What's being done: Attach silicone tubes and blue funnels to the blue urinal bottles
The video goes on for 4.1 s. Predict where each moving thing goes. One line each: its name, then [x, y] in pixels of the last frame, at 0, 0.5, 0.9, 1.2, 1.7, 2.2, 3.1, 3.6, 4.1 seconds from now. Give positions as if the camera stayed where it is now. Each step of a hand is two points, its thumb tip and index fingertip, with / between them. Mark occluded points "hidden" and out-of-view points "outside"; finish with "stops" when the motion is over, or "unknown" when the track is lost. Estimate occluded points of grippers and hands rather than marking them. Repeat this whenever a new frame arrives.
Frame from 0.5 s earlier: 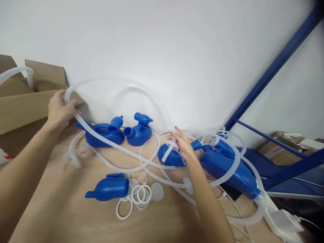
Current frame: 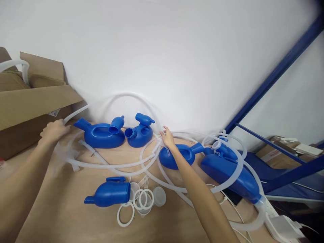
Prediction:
translucent silicone tube with cap: [68, 119] [62, 167] stops
translucent silicone tube with cap: [159, 182] [159, 182] [162, 180] [170, 166] [176, 178] [152, 173] [76, 140] [72, 177] [72, 177]
right hand: [160, 131]/[161, 128] [175, 157]/[171, 152] [180, 186]/[176, 187] [191, 173]/[185, 167] unknown

